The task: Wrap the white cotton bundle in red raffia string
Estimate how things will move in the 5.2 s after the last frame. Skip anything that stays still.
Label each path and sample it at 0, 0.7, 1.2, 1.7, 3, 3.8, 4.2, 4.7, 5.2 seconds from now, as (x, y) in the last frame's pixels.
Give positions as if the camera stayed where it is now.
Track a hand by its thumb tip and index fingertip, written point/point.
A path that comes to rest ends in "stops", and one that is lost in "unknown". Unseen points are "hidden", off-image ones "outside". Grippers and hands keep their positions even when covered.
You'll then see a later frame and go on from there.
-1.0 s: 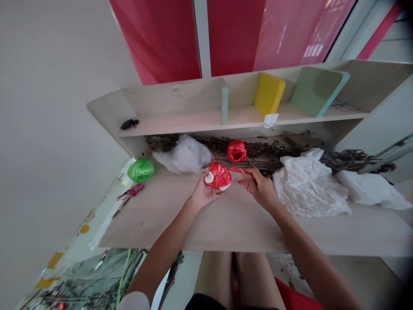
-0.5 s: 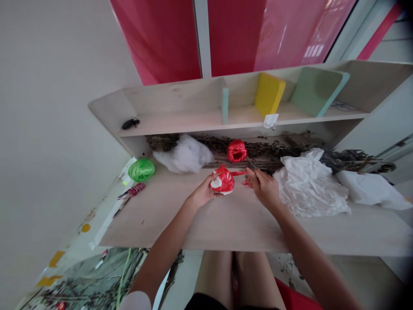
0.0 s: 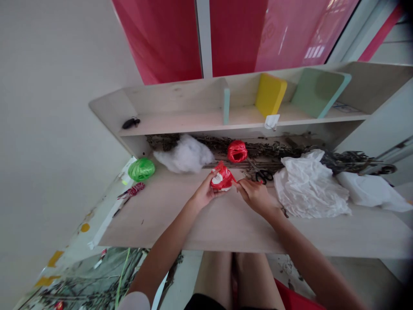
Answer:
white cotton bundle wrapped in red raffia: (222, 178) (225, 176) (229, 175) (230, 179) (216, 175) (210, 172) (196, 166) (192, 165) (202, 167)
loose red raffia strand: (237, 183) (245, 183) (248, 182) (247, 182) (230, 183) (232, 182) (242, 175) (266, 155) (242, 169)
left hand: (217, 172)/(223, 175) (219, 170)/(227, 175) (221, 173)/(228, 176) (227, 181)/(227, 175) (213, 168)/(216, 165) (202, 165)/(213, 165) (186, 160)/(198, 156) (181, 160)/(192, 156) (192, 161)/(202, 159)
right hand: (236, 185)/(239, 191) (228, 188)/(234, 187) (231, 184)/(236, 187) (235, 183)/(237, 199) (229, 184)/(230, 193) (234, 182)/(236, 187) (252, 170)/(247, 178) (298, 158)/(284, 149) (244, 176)/(256, 156)

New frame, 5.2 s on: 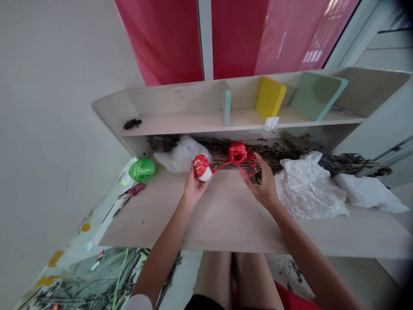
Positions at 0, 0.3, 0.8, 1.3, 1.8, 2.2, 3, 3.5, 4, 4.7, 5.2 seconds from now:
white cotton bundle wrapped in red raffia: (203, 168) (213, 172) (207, 170) (208, 170) (210, 172) (206, 172) (211, 173) (223, 178) (228, 179) (231, 183) (231, 183)
loose red raffia strand: (243, 170) (241, 178) (241, 178) (236, 180) (235, 185) (233, 186) (237, 187) (240, 185) (243, 188) (252, 167) (251, 169)
left hand: (193, 162)/(202, 159) (204, 165)/(216, 165) (198, 163)/(212, 163) (198, 164)/(212, 163) (200, 165)/(216, 167) (202, 168)/(214, 167) (203, 166)/(218, 169) (216, 168)/(229, 172) (222, 173)/(227, 175) (233, 186)/(230, 181) (238, 194)/(228, 178)
right hand: (245, 176)/(256, 157) (238, 180)/(241, 177) (239, 180)/(239, 186) (234, 183)/(236, 185) (234, 185)/(235, 187) (233, 185)/(234, 191) (234, 186)/(235, 189) (230, 189)/(230, 173) (231, 190)/(234, 166) (236, 187)/(238, 184) (233, 191)/(233, 173)

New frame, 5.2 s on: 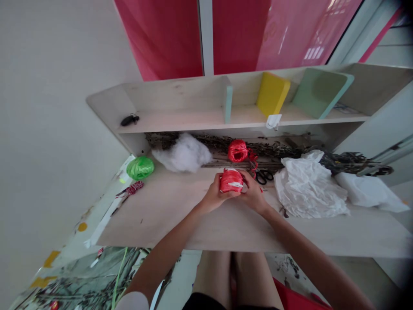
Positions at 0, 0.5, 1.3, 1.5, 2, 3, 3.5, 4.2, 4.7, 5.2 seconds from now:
white cotton bundle wrapped in red raffia: (231, 182) (230, 183) (232, 185) (231, 186) (225, 178) (224, 176) (213, 169) (212, 168) (213, 169) (215, 170)
loose red raffia strand: (252, 168) (252, 169) (252, 167) (252, 167) (239, 182) (240, 175) (238, 183) (234, 182) (236, 180) (237, 180)
left hand: (238, 193)/(228, 177) (238, 193)/(231, 173) (239, 194)/(235, 177) (237, 194)/(235, 176) (234, 185)/(226, 171) (230, 186)/(227, 170) (215, 169)/(222, 171) (211, 168)/(220, 169) (206, 163)/(223, 168) (211, 164)/(223, 170)
right hand: (233, 190)/(233, 172) (230, 192)/(232, 178) (235, 189)/(234, 182) (235, 188)/(233, 185) (228, 194)/(230, 168) (243, 175)/(235, 170) (228, 187)/(230, 179) (234, 181)/(236, 186) (238, 176)/(240, 189) (239, 178)/(247, 187)

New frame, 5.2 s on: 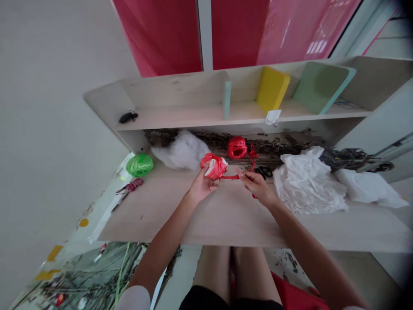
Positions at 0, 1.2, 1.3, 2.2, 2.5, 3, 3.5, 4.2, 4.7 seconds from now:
white cotton bundle wrapped in red raffia: (214, 167) (231, 174) (228, 177) (219, 175) (208, 168) (209, 170) (205, 167) (206, 167) (212, 172)
loose red raffia strand: (236, 177) (250, 168) (250, 168) (244, 174) (243, 170) (245, 174) (242, 177) (244, 174) (250, 170)
left hand: (210, 161)/(222, 167) (228, 176)/(221, 168) (216, 166)/(217, 166) (214, 168)/(219, 165) (203, 162)/(210, 161) (202, 163)/(211, 161) (197, 160)/(209, 158) (198, 159)/(210, 157) (203, 164)/(213, 163)

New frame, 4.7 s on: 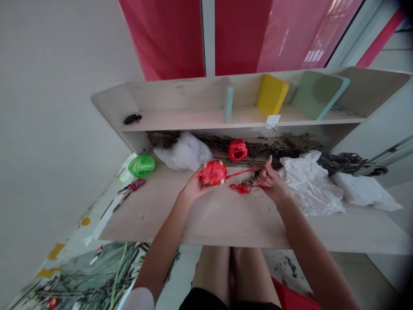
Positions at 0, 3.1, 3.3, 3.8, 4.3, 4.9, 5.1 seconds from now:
white cotton bundle wrapped in red raffia: (213, 173) (228, 201) stops
loose red raffia strand: (250, 172) (242, 178) stops
left hand: (204, 166)/(214, 165) (228, 189)/(234, 191) (231, 190)/(236, 192) (228, 190)/(230, 194) (230, 193)/(234, 194) (232, 194)/(234, 197) (230, 191)/(231, 194)
right hand: (270, 159)/(266, 175) (243, 170)/(244, 180) (243, 171)/(243, 179) (241, 183)/(238, 180) (238, 178)/(238, 181) (238, 176)/(242, 185) (239, 176)/(241, 184)

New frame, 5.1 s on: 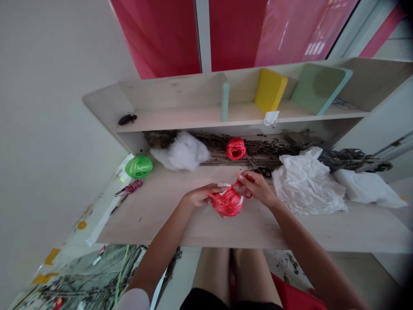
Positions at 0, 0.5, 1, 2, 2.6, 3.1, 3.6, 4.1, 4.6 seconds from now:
white cotton bundle wrapped in red raffia: (227, 201) (227, 202) (226, 199) (227, 200) (226, 194) (226, 190) (223, 182) (221, 179) (224, 177)
loose red raffia strand: (243, 179) (244, 183) (243, 180) (243, 181) (243, 179) (244, 174) (247, 176) (270, 197) (263, 197)
right hand: (237, 175)/(239, 184) (234, 187)/(237, 188) (239, 182)/(233, 182) (236, 183)/(232, 183) (236, 178)/(234, 178) (245, 169)/(242, 173) (242, 173)/(237, 178) (234, 181)/(227, 175) (222, 189)/(228, 172)

